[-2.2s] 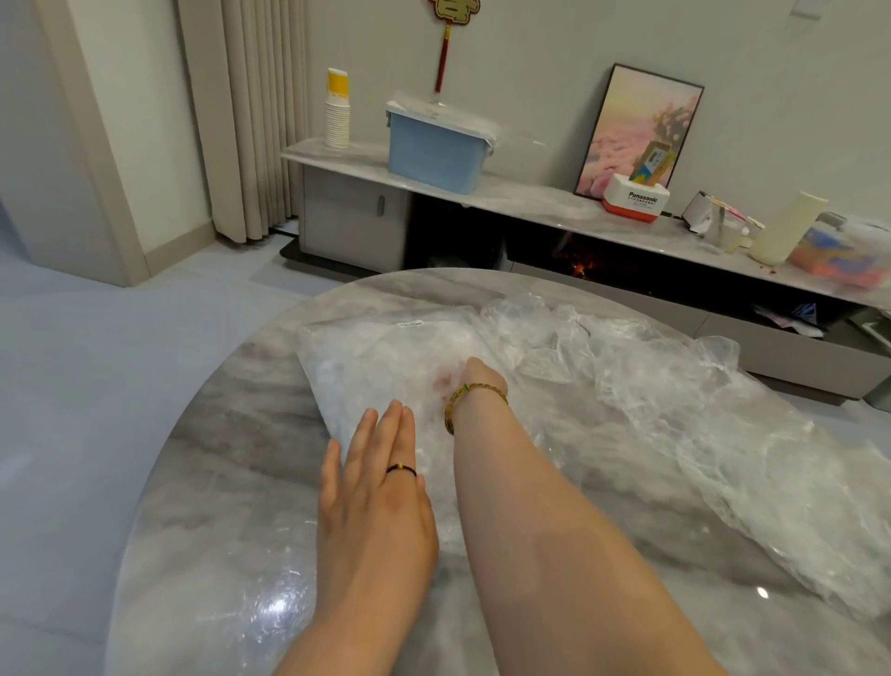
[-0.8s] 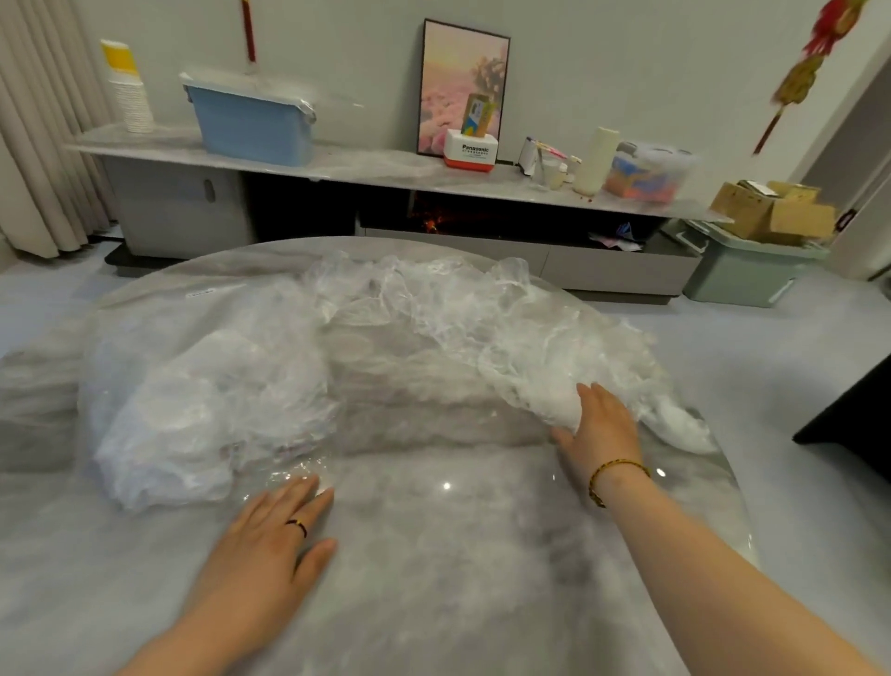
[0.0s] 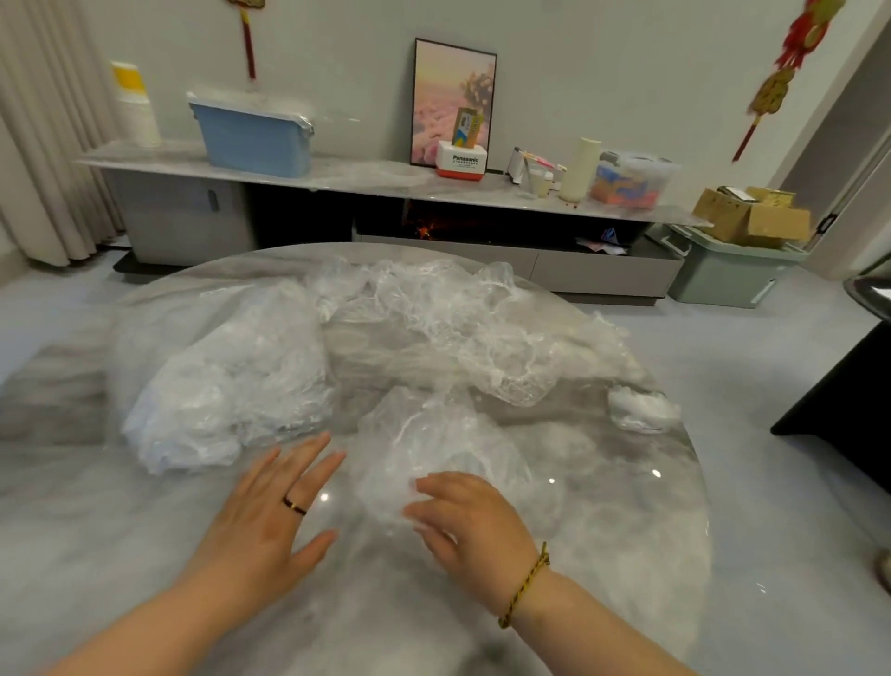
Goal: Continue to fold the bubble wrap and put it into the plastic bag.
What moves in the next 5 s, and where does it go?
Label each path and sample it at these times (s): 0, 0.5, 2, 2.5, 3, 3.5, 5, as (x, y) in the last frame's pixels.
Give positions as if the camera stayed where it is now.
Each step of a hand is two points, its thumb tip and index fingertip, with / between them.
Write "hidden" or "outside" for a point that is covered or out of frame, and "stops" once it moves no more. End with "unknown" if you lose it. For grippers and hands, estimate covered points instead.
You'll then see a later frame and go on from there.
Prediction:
clear crinkled plastic wrap: (439, 460) (388, 530) (372, 563) (372, 564) (347, 565) (347, 580) (359, 592)
clear crinkled plastic wrap: (443, 449) (389, 502) (430, 442) (484, 446) stops
clear crinkled plastic wrap: (443, 443) (388, 494) (436, 435) (486, 439) stops
left hand: (343, 500)/(348, 439) (304, 616)/(322, 611) outside/(270, 633) (311, 590)/(349, 567) (305, 553)/(265, 580) (303, 509)/(294, 464) (331, 535)/(328, 494)
right hand: (406, 496)/(397, 515) (348, 643)/(314, 640) (476, 413)/(473, 418) (446, 487)/(460, 429) (372, 635)/(366, 623) (415, 540)/(409, 551) (423, 538)/(414, 515)

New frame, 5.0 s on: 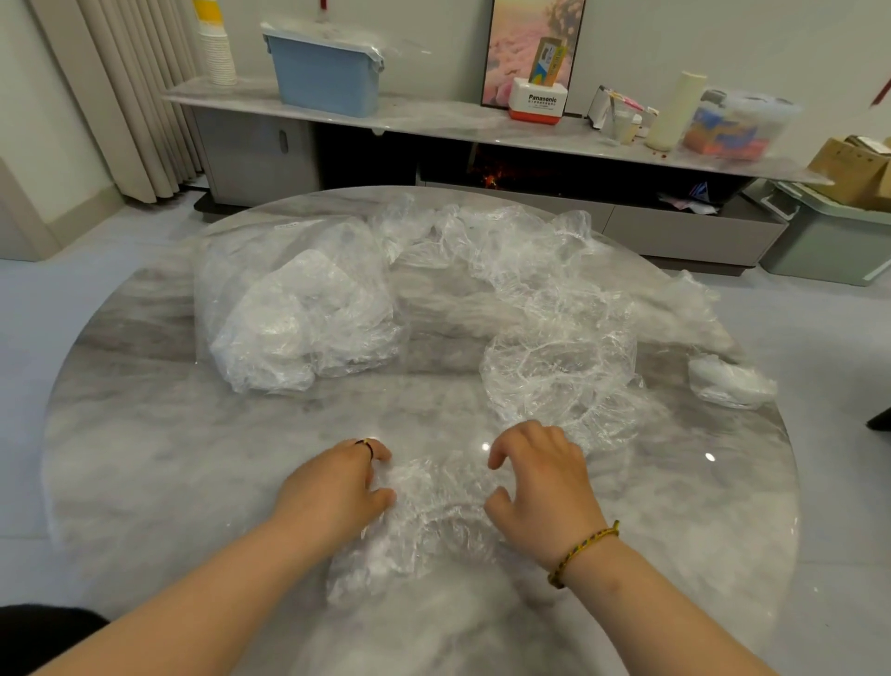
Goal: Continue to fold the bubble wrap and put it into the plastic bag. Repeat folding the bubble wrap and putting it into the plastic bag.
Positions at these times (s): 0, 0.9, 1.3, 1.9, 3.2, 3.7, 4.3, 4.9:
clear plastic bag: (297, 302) (297, 302) (297, 302) (297, 302) (297, 302) (297, 302) (297, 302) (272, 309)
clear crinkled plastic wrap: (422, 518) (419, 494) (435, 500) (419, 494) (419, 492) (412, 480) (376, 397) (296, 274)
left hand: (397, 463)/(395, 426) (431, 461)/(435, 479) (424, 515)/(415, 469) (394, 501)/(394, 474) (405, 482)/(401, 490) (424, 488)/(425, 419) (262, 326)/(234, 265) (249, 321)/(251, 283)
right hand: (488, 477)/(479, 455) (410, 529)/(409, 535) (469, 459)/(470, 475) (427, 474)/(425, 434) (424, 445)/(423, 478) (400, 465)/(411, 407) (365, 410)/(363, 399) (282, 256)/(310, 264)

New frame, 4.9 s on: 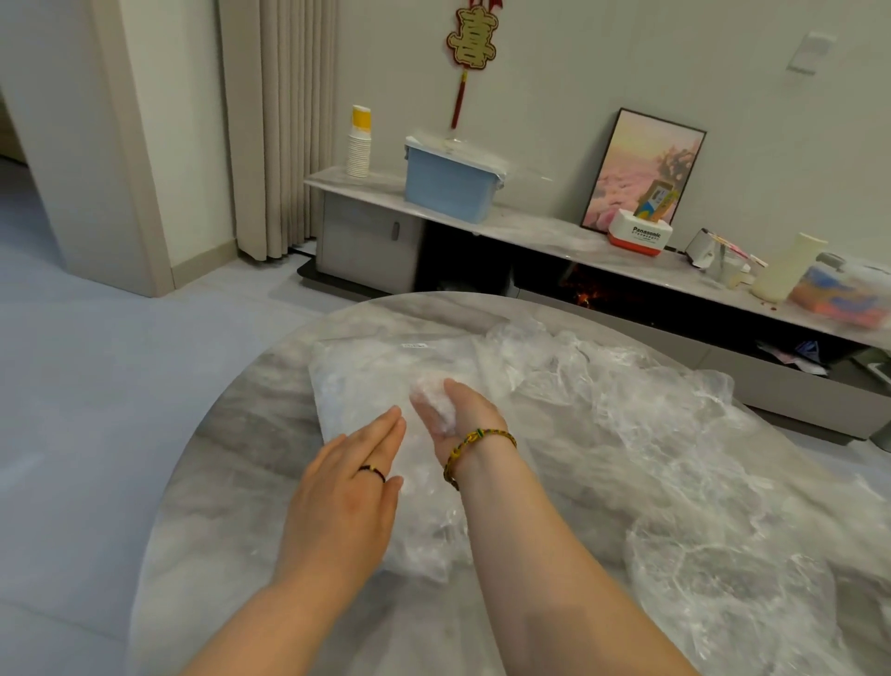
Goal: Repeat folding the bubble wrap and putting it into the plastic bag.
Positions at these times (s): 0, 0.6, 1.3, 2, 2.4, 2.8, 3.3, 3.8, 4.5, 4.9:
clear plastic bag: (404, 439) (380, 424) (407, 435) (418, 444) stops
clear crinkled plastic wrap: (731, 602) (731, 602) (731, 602) (731, 602) (712, 604) (627, 644) (588, 638) outside outside outside
clear crinkled plastic wrap: (734, 595) (734, 595) (734, 595) (734, 595) (723, 599) (651, 635) (628, 633) (643, 668) outside (761, 658)
left hand: (407, 477)/(411, 426) (348, 438)/(380, 395) (358, 454)/(393, 390) (345, 474)/(367, 444) outside outside outside outside/(579, 671) outside outside
right hand: (432, 388)/(446, 392) (384, 333)/(402, 348) (419, 358)/(439, 359) (616, 620)/(609, 556) outside/(704, 664) outside outside/(639, 654) outside (802, 669)/outside outside/(828, 659)

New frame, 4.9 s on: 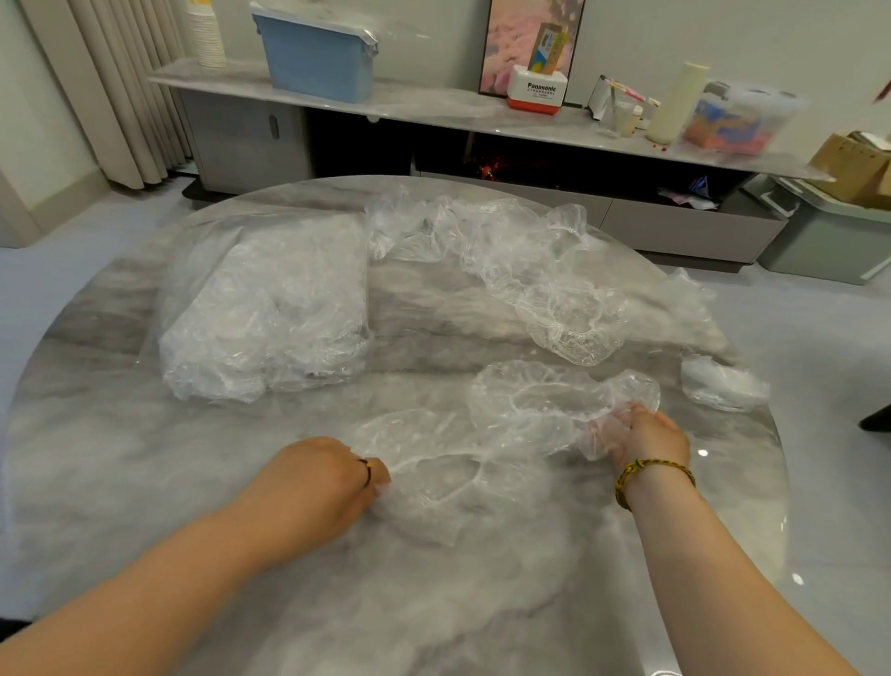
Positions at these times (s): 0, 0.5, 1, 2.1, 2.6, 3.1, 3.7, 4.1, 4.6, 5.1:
clear crinkled plastic wrap: (445, 474) (394, 477) (400, 467) (417, 493) (445, 497) (429, 491) (433, 494) (422, 478) (424, 466) (414, 460)
clear crinkled plastic wrap: (560, 407) (534, 398) stops
left hand: (373, 494)/(369, 513) (368, 464)/(375, 452) (357, 556)/(392, 436) (367, 497)/(381, 461) (442, 505)/(441, 427) (434, 513)/(415, 523) (429, 518)/(412, 523) (373, 520)/(405, 521) (352, 480)/(419, 434) (395, 504)/(412, 468)
right hand: (627, 409)/(615, 398) (355, 545)/(373, 462) (463, 454)/(442, 441) (464, 466)/(479, 472) (496, 462)/(487, 437) (482, 449)/(463, 411) (461, 487)/(443, 410) (441, 463)/(442, 443) (430, 506)/(416, 524) (429, 485)/(421, 485)

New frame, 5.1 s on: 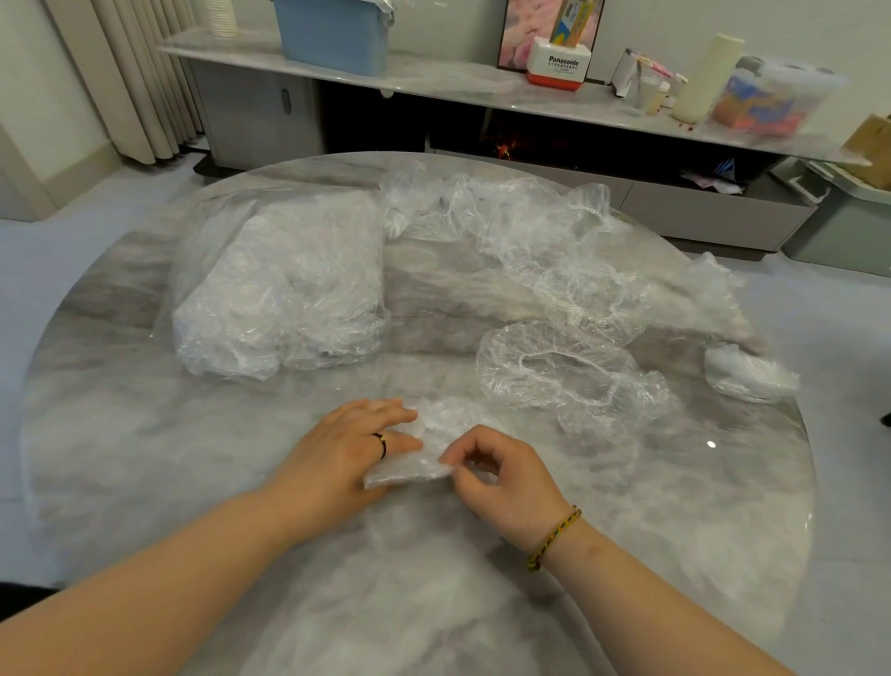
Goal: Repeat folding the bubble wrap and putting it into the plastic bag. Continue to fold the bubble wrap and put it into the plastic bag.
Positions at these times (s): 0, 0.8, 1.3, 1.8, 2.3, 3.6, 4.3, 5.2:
clear plastic bag: (280, 280) (280, 280) (280, 280) (280, 280) (280, 280) (280, 280) (280, 280) (248, 275)
clear crinkled plastic wrap: (429, 443) (430, 463) (420, 467) (415, 477) (423, 472) (420, 466) (443, 484) (277, 285)
left hand: (411, 486)/(427, 451) (399, 500)/(396, 484) (398, 455)/(408, 379) (384, 474)/(388, 465) (421, 467)/(393, 469) (405, 464)/(370, 451) (380, 403)/(383, 362) (182, 259)/(161, 189)
right hand: (445, 469)/(438, 468) (461, 443)/(484, 468) (460, 433)/(465, 446) (419, 487)/(418, 449) (430, 449)/(431, 467) (439, 433)/(456, 378) (437, 456)/(446, 473) (277, 295)/(254, 268)

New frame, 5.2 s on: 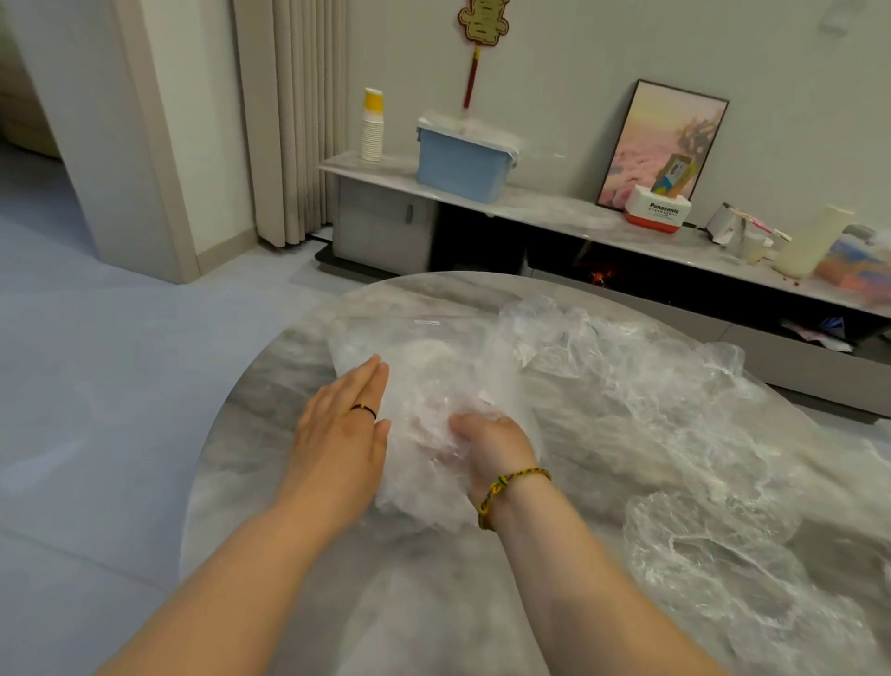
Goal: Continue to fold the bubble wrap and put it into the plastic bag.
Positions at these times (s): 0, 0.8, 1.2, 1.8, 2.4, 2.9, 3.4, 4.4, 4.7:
clear crinkled plastic wrap: (738, 585) (738, 585) (738, 585) (738, 585) (676, 557) (599, 604) (578, 602) (548, 652) (565, 672)

